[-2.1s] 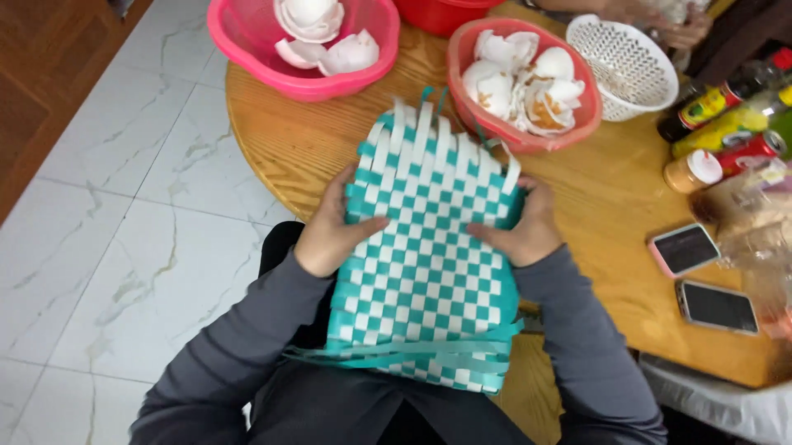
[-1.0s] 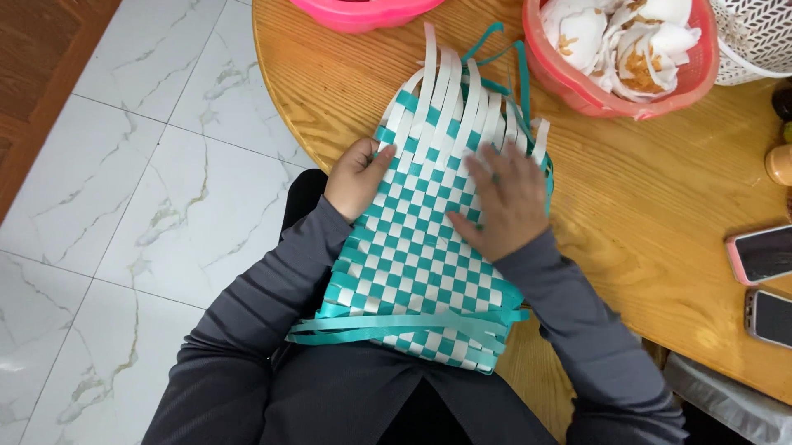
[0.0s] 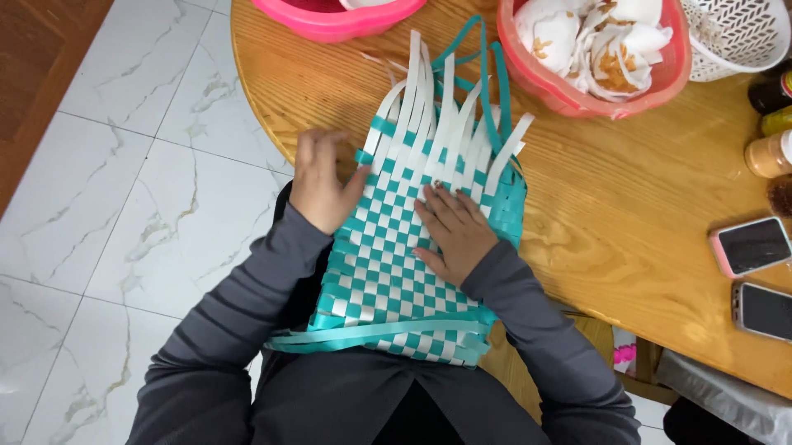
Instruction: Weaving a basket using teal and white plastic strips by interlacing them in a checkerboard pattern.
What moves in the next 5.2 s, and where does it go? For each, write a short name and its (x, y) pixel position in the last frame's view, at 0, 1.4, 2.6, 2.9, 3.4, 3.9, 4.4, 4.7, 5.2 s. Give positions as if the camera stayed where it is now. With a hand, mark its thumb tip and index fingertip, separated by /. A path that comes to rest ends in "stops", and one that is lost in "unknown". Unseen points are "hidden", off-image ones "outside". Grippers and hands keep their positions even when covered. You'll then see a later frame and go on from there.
left hand: (365, 165)/(344, 137) (392, 171)/(398, 129) (408, 196)/(403, 177) (410, 205)/(458, 184) (461, 197)/(462, 181) (458, 202)/(458, 186) (463, 213)/(470, 183) (465, 223)/(476, 186) (474, 233)/(490, 187)
right hand: (410, 250)/(413, 202) (405, 255)/(415, 199) (461, 211)/(483, 189) (460, 205)/(472, 185) (474, 203)/(483, 183) (473, 205)/(478, 189) (470, 205)/(509, 172) (476, 204)/(507, 165) (483, 190)/(515, 164)

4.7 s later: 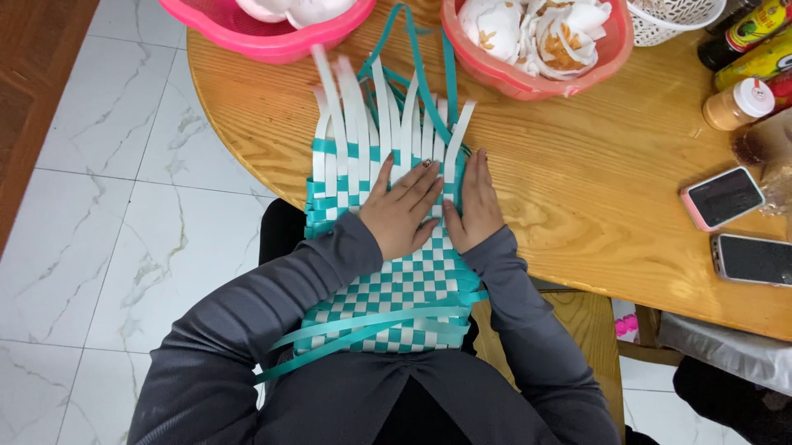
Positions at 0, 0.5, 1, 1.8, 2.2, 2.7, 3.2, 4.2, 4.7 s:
left hand: (439, 217)/(444, 180) (449, 225)/(455, 178) (447, 222)/(456, 179) (323, 139)/(298, 114) (331, 157)/(328, 155) (314, 167)/(313, 164) (328, 165)/(327, 163) (302, 151)/(295, 159) (276, 142)/(286, 137)
right hand: (449, 197)/(471, 155) (454, 183)/(481, 154) (455, 181)/(479, 144) (396, 213)/(411, 166) (397, 212)/(418, 163) (400, 209)/(418, 165) (399, 212)/(414, 169) (337, 222)/(351, 159) (337, 221)/(342, 164)

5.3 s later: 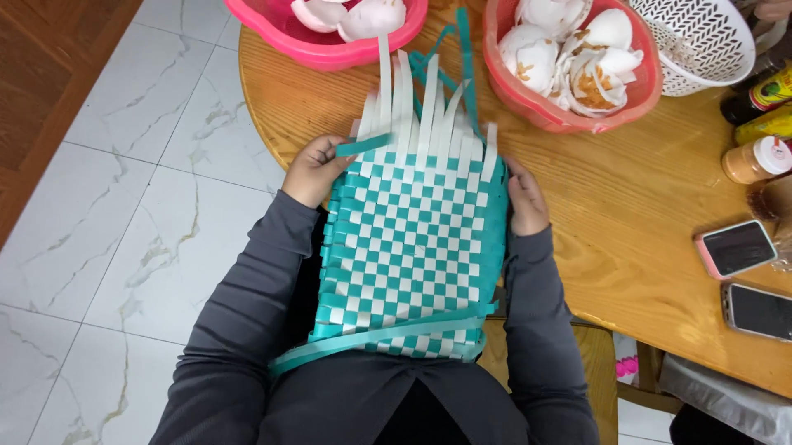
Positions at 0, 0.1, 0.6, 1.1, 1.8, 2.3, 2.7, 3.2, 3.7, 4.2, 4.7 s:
left hand: (355, 154)/(354, 146) (341, 144)/(349, 147) (349, 158)/(348, 147) (349, 158)/(351, 152) (349, 165)/(348, 171) (354, 170)/(354, 167) (371, 160)/(347, 122) (349, 195)/(341, 191) (367, 192)/(347, 188) (362, 187)/(362, 197) (375, 190)/(355, 203)
right hand: (518, 176)/(514, 156) (516, 177)/(513, 160) (503, 178)/(501, 157) (497, 170)/(503, 175) (481, 179)/(492, 183) (480, 174)/(503, 178) (382, 190)/(399, 137) (381, 199)/(395, 144) (387, 195)/(407, 139) (384, 195)/(404, 138) (382, 201)/(403, 139)

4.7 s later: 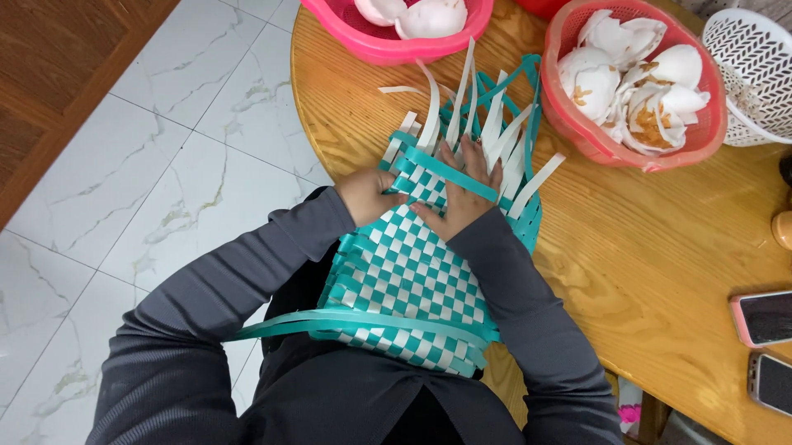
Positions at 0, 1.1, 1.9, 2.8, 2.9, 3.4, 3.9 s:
teal and white woven basket: (421, 260) (421, 258) (424, 262) (511, 302) (520, 315) (581, 413) (507, 364)
left hand: (405, 192)/(382, 202) (409, 166)/(392, 163) (421, 175)/(401, 185) (671, 410)/(631, 273) (683, 407)/(646, 278) (659, 272)/(711, 273) (528, 281)/(536, 257)
right hand: (410, 205)/(443, 146) (407, 207)/(437, 149) (412, 201)/(447, 144) (631, 278)/(630, 244) (650, 282)/(637, 271) (671, 304)/(634, 277) (543, 288)/(528, 270)

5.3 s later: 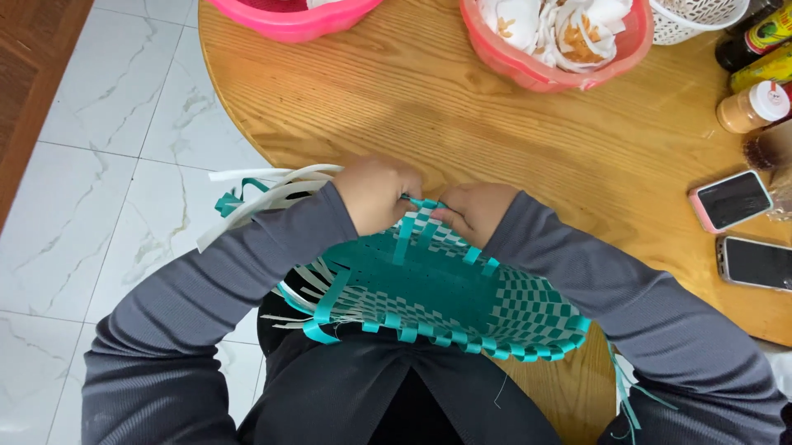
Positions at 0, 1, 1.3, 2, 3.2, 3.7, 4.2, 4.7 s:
teal and white woven basket: (439, 284) (437, 285) (439, 263) (436, 266) (435, 300) (446, 307) (431, 268) (437, 271)
left hand: (416, 202)/(422, 195) (384, 203)/(392, 184) (392, 191)/(394, 174) (390, 198)/(390, 174) (407, 328)/(392, 332) (401, 249)/(404, 248) (383, 199)/(391, 173) (379, 205)/(386, 188)
right hand: (434, 213)/(440, 206) (474, 235)/(479, 223) (469, 199)/(468, 191) (465, 204)/(459, 191) (481, 363)/(484, 327) (525, 284)/(529, 279) (488, 207)/(489, 199) (481, 241)/(468, 205)

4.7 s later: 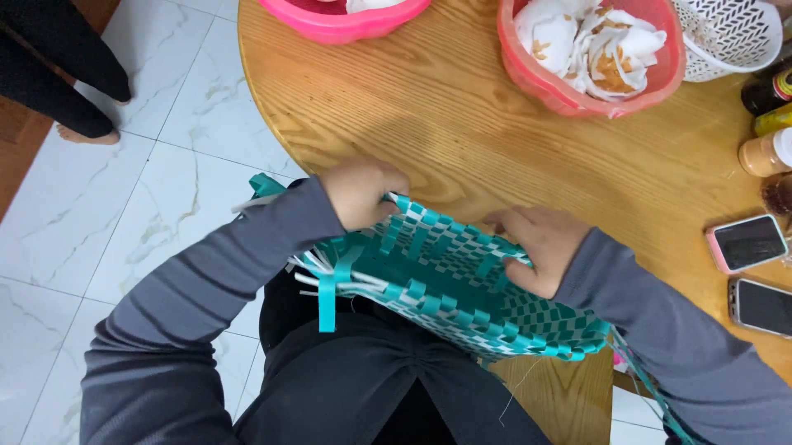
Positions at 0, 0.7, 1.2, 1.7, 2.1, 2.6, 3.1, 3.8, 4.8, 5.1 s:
teal and white woven basket: (452, 282) (449, 294) (448, 300) (444, 298) (440, 301) (446, 302) (448, 307) (453, 302) (464, 309) (458, 309)
left hand: (399, 211)/(408, 194) (413, 217)/(418, 212) (395, 224)/(419, 174) (401, 210)/(418, 174) (405, 210)/(415, 184) (402, 214)/(400, 197) (399, 203)/(386, 194) (411, 203)/(393, 199) (425, 241)/(410, 236) (414, 249)/(406, 224)
right hand: (500, 257)/(490, 220) (423, 225)/(441, 230) (412, 220)/(430, 227) (410, 215)/(434, 224) (390, 211)/(413, 206) (383, 207)/(408, 185) (413, 219)/(429, 226) (423, 221)/(441, 231) (414, 234)/(431, 238) (419, 228)/(432, 230)

